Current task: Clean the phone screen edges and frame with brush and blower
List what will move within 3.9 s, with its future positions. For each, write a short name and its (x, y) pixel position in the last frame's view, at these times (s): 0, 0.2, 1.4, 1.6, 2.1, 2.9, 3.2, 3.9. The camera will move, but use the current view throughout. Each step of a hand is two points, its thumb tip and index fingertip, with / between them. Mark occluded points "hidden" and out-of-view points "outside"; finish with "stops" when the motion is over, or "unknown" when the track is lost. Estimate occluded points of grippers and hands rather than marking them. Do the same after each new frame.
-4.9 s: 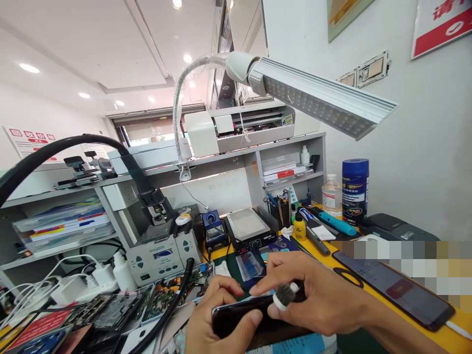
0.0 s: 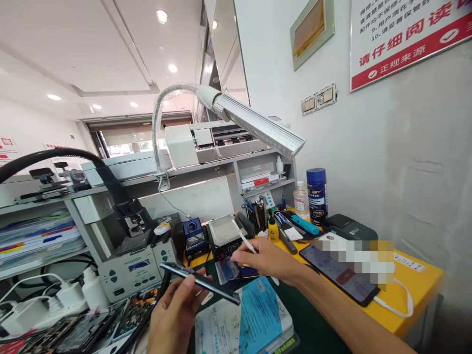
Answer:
black smartphone with exposed back: (201, 283) (183, 288) (212, 300) (203, 286) (203, 290) (203, 291) (200, 294) (201, 298)
white-handled cleaning brush: (257, 255) (239, 262) (235, 266) stops
left hand: (194, 273)/(194, 276) (167, 269)/(185, 266) (196, 277)/(201, 271) (193, 280)/(185, 267) (200, 294)/(190, 264) (196, 296)/(193, 269) (184, 294)/(194, 270) (179, 299)/(187, 278)
right hand: (230, 257)/(234, 267) (241, 270)/(244, 267) (221, 274)/(219, 261) (213, 349)/(209, 272) outside/(201, 284) outside/(197, 284) outside/(202, 283) outside/(198, 291)

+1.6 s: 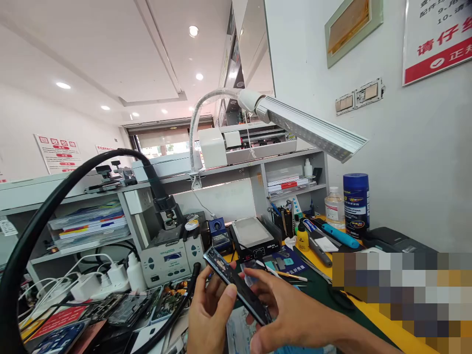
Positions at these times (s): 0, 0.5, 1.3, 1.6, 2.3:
black smartphone with exposed back: (237, 286) (239, 290) (240, 291) (237, 293) (238, 298)
left hand: (231, 279)/(218, 264) (240, 294)/(225, 262) (236, 294)/(228, 268) (226, 291)/(229, 268) (219, 295)/(223, 275)
right hand: (255, 353)/(240, 272) outside/(235, 284) outside/(232, 283) outside/(235, 283) outside/(232, 290)

